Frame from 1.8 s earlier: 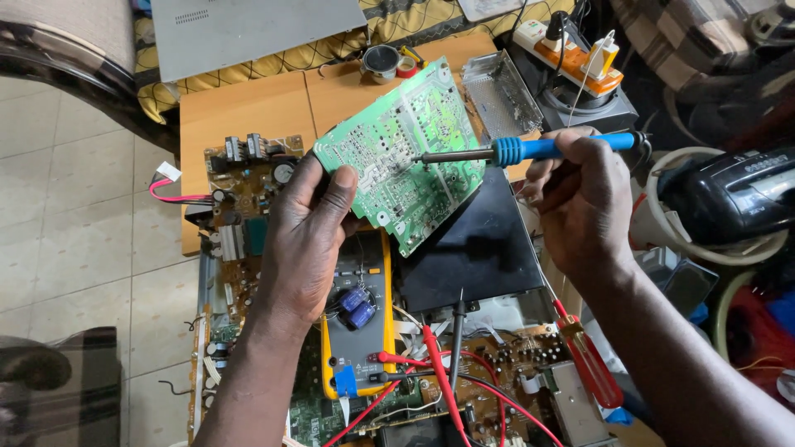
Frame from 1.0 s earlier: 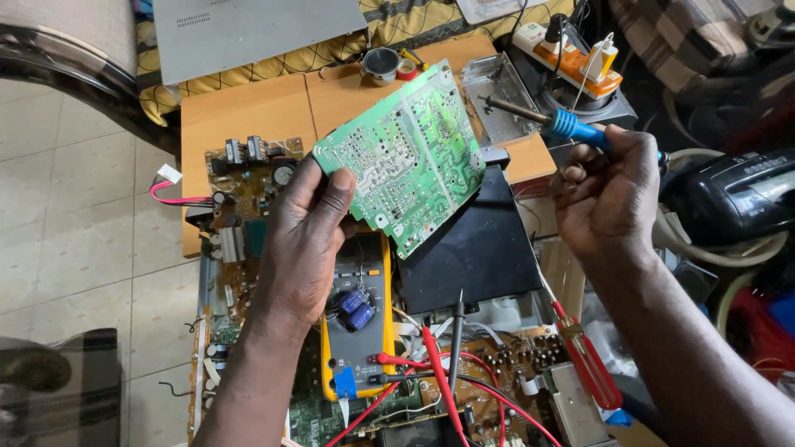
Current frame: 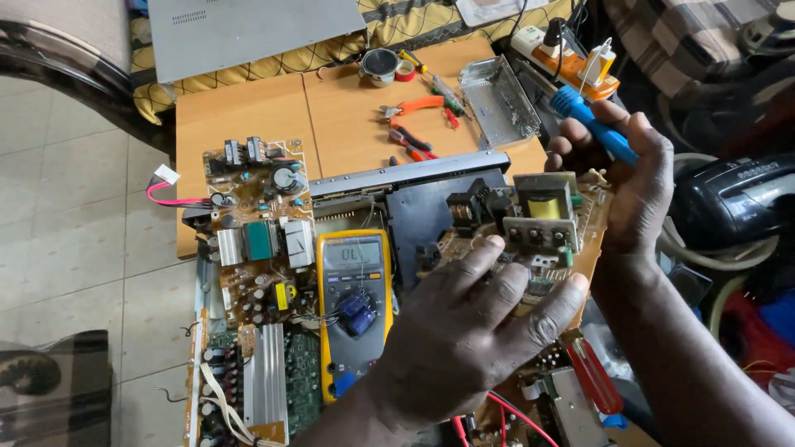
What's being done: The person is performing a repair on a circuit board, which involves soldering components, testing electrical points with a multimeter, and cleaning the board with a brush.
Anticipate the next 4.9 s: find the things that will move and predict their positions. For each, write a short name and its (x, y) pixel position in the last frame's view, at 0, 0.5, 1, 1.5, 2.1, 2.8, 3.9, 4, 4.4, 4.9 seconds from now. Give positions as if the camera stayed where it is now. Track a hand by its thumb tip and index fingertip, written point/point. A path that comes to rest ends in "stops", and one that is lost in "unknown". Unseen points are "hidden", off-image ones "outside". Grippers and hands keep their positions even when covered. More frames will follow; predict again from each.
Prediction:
circuit board with green underside and brown top: (522, 242) (518, 253) (513, 251) (492, 240) (478, 227) (466, 220) stops
blue soldering iron: (576, 109) (556, 123) (558, 131) (566, 120) (575, 140) (551, 145) (510, 109) (510, 109) (512, 109) (517, 115)
left hand: (542, 314)/(575, 283) (535, 341)/(541, 262) (499, 331)/(496, 276) (496, 315)/(485, 270) (486, 302)/(479, 257) (478, 292)/(461, 252) stops
right hand: (638, 119)/(600, 109) (604, 130)/(582, 122) (601, 134)/(571, 128) (617, 128)/(574, 114) (630, 153)/(588, 155) (597, 180)/(569, 171) (535, 136)/(518, 132) (535, 136)/(517, 131) (532, 134)/(512, 129) (532, 139)/(508, 148)

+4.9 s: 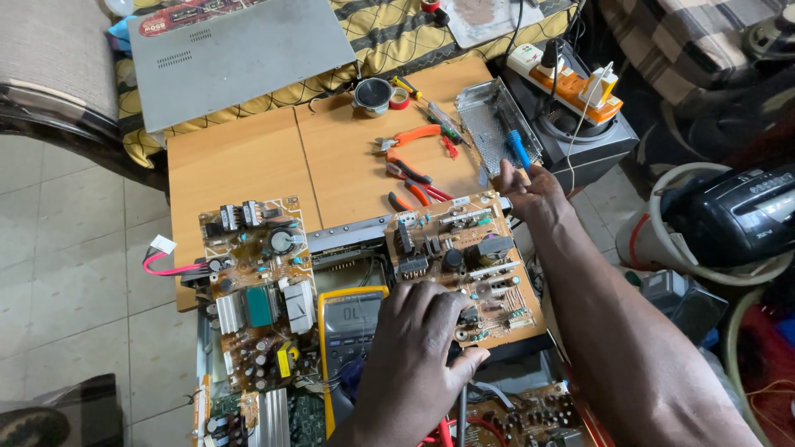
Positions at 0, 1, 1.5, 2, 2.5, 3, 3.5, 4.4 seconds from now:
red multimeter probe: (445, 432) (445, 432) (467, 432) (491, 431) (494, 399) (432, 298) (448, 298) (447, 291)
black multimeter probe: (462, 407) (462, 407) (462, 407) (499, 413) (544, 420) (523, 316) (526, 319) (532, 319)
left hand: (487, 360)/(465, 315) (386, 287)/(392, 281) (348, 306)/(350, 313) (489, 446)/(504, 401) (491, 398)/(534, 376) (460, 325)/(461, 294) (472, 330)/(475, 321) (472, 329)/(474, 331)
right hand: (532, 166)/(508, 175) (509, 308)/(508, 311) outside (470, 436)/(480, 428) (519, 415)/(514, 389) (518, 335)/(524, 313) (518, 336)/(523, 328) (519, 336)/(526, 330)

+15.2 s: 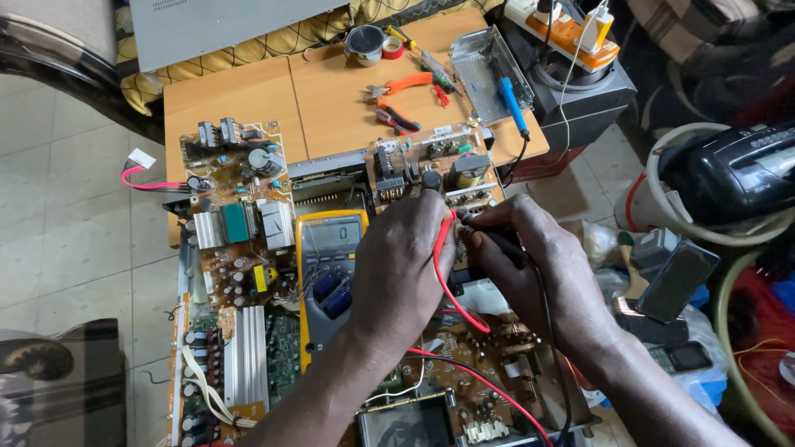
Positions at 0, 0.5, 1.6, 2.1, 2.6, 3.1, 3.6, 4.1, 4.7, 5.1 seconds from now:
black multimeter probe: (499, 241) (500, 241) (499, 247) (498, 248) (498, 246) (500, 248) (500, 249) (508, 240) (522, 234) (522, 233)
right hand: (470, 241)/(480, 230) (475, 245)/(482, 232) (470, 247)/(479, 235) (470, 249)/(482, 234) (472, 249)/(479, 231) (472, 249)/(481, 231) (472, 249)/(479, 232) (486, 243)/(490, 232) (501, 237)/(500, 226) (502, 237)/(502, 224)

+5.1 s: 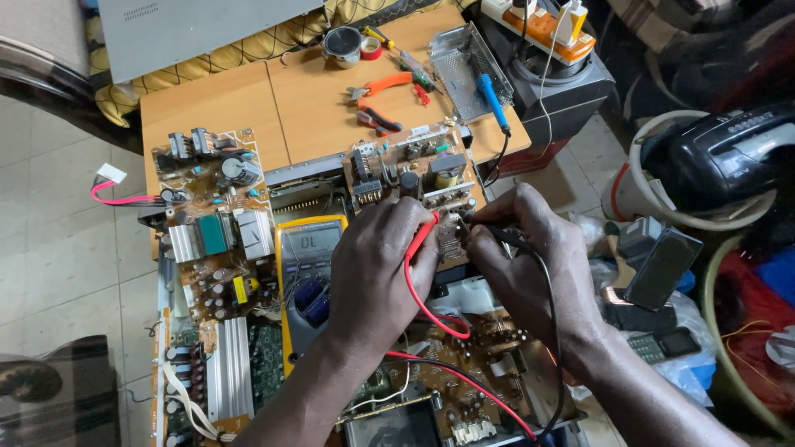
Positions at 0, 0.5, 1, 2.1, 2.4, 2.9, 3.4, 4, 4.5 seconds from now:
left hand: (436, 227)/(424, 234) (439, 227)/(430, 222) (440, 225)/(430, 220) (440, 223)/(429, 224) (439, 225)/(427, 224) (440, 226)/(432, 209) (441, 224)/(433, 218) (442, 224)/(434, 221) (440, 228)/(428, 207)

